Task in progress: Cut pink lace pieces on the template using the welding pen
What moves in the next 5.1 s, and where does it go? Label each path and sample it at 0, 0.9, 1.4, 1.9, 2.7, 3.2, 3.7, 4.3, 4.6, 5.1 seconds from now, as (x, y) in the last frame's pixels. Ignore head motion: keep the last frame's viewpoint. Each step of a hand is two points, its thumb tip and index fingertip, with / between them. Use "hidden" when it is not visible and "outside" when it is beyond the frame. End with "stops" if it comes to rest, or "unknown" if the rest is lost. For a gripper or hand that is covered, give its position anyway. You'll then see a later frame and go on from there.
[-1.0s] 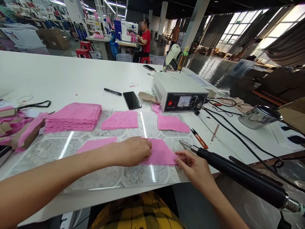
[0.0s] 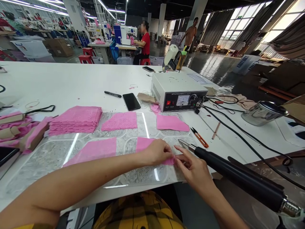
sheer pink fabric piece: (149, 146) (147, 146) (147, 145) (148, 145) (138, 152) (117, 151) (100, 158) (95, 160) (93, 161) (96, 159)
left hand: (172, 156)/(173, 160) (170, 157)/(174, 161) (171, 158)/(173, 162) (166, 156)/(167, 161) (123, 137)/(118, 142) (104, 133)/(98, 138) (72, 156)/(70, 158) (62, 165)/(65, 169) (60, 171)/(63, 175) (58, 178)/(78, 167)
right hand: (177, 158)/(173, 147) (174, 159)/(171, 147) (172, 158)/(169, 147) (176, 159)/(172, 149) (159, 156)/(157, 154) (129, 161)/(130, 163) (122, 146)/(124, 144) (114, 144)/(114, 146) (111, 155)/(111, 155) (113, 157)/(112, 161)

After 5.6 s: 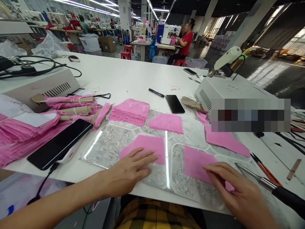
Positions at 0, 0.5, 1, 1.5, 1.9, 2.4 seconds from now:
black welding pen: (291, 201) (291, 201) (291, 201) outside outside outside
left hand: (138, 174)/(151, 178) (186, 170)/(196, 170) (196, 171)/(209, 168) (201, 174)/(212, 172) unknown
right hand: (209, 175)/(203, 171) (267, 209)/(258, 200) (265, 205)/(256, 198) unknown

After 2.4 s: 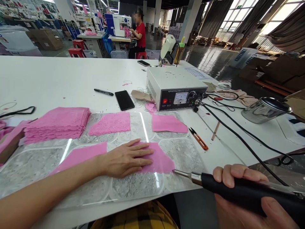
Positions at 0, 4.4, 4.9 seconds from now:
left hand: (142, 170)/(152, 164) (109, 155)/(125, 148) (87, 190)/(101, 170)

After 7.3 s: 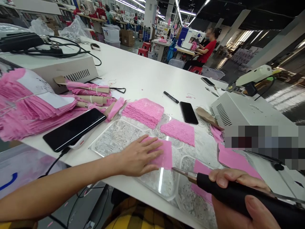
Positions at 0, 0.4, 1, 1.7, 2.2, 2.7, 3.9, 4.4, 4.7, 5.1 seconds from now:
black welding pen: (250, 200) (222, 189) (179, 172) (171, 166) (168, 161) (164, 158) (173, 155) (195, 139) (191, 138) (218, 140)
left hand: (157, 168)/(163, 152) (122, 147)/(139, 150) (124, 151)/(140, 153) (126, 151)/(141, 152) (127, 151)/(140, 152) (127, 151)/(140, 153) (114, 152)/(130, 153) (108, 153)/(131, 149) (108, 154)/(132, 149) (108, 151)/(131, 149)

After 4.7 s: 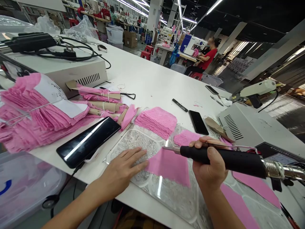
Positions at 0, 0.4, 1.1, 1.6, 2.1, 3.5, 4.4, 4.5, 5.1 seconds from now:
black welding pen: (225, 160) (255, 165) (279, 180) (288, 187) (279, 183) (288, 187) (296, 191) (295, 190) (278, 181)
left hand: (124, 167)/(149, 163) (123, 164)/(148, 162) (147, 165)/(165, 164) (188, 177)/(191, 165) (188, 177)/(191, 168) (195, 206)/(198, 191) (194, 209)/(198, 197) (194, 209)/(198, 197) (175, 187)/(182, 178)
right hand: (209, 148)/(208, 144) (232, 152)/(230, 147) (254, 165)/(251, 160) (262, 168)/(258, 163) (256, 165)/(253, 160) (259, 172)/(259, 167) (267, 178)/(263, 173) (266, 177)/(261, 172) (255, 166)/(252, 162)

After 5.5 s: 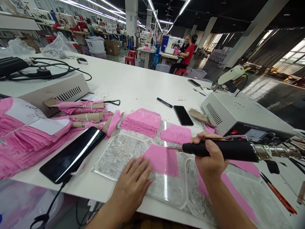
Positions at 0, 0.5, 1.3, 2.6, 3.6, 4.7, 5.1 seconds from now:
black welding pen: (221, 149) (213, 145) (199, 143) (191, 148) (246, 151) (298, 181) (272, 173)
left hand: (148, 177)/(153, 166) (145, 179)/(150, 167) (140, 181)/(145, 169) (136, 184)/(141, 173) (133, 181)/(141, 172) (215, 216)/(213, 198) (217, 220)/(213, 197)
right hand: (206, 141)/(205, 139) (199, 137)/(198, 135) (185, 136)/(184, 134) (176, 142)/(175, 140) (229, 143)/(225, 139) (271, 167)/(267, 163) (266, 169)/(267, 166)

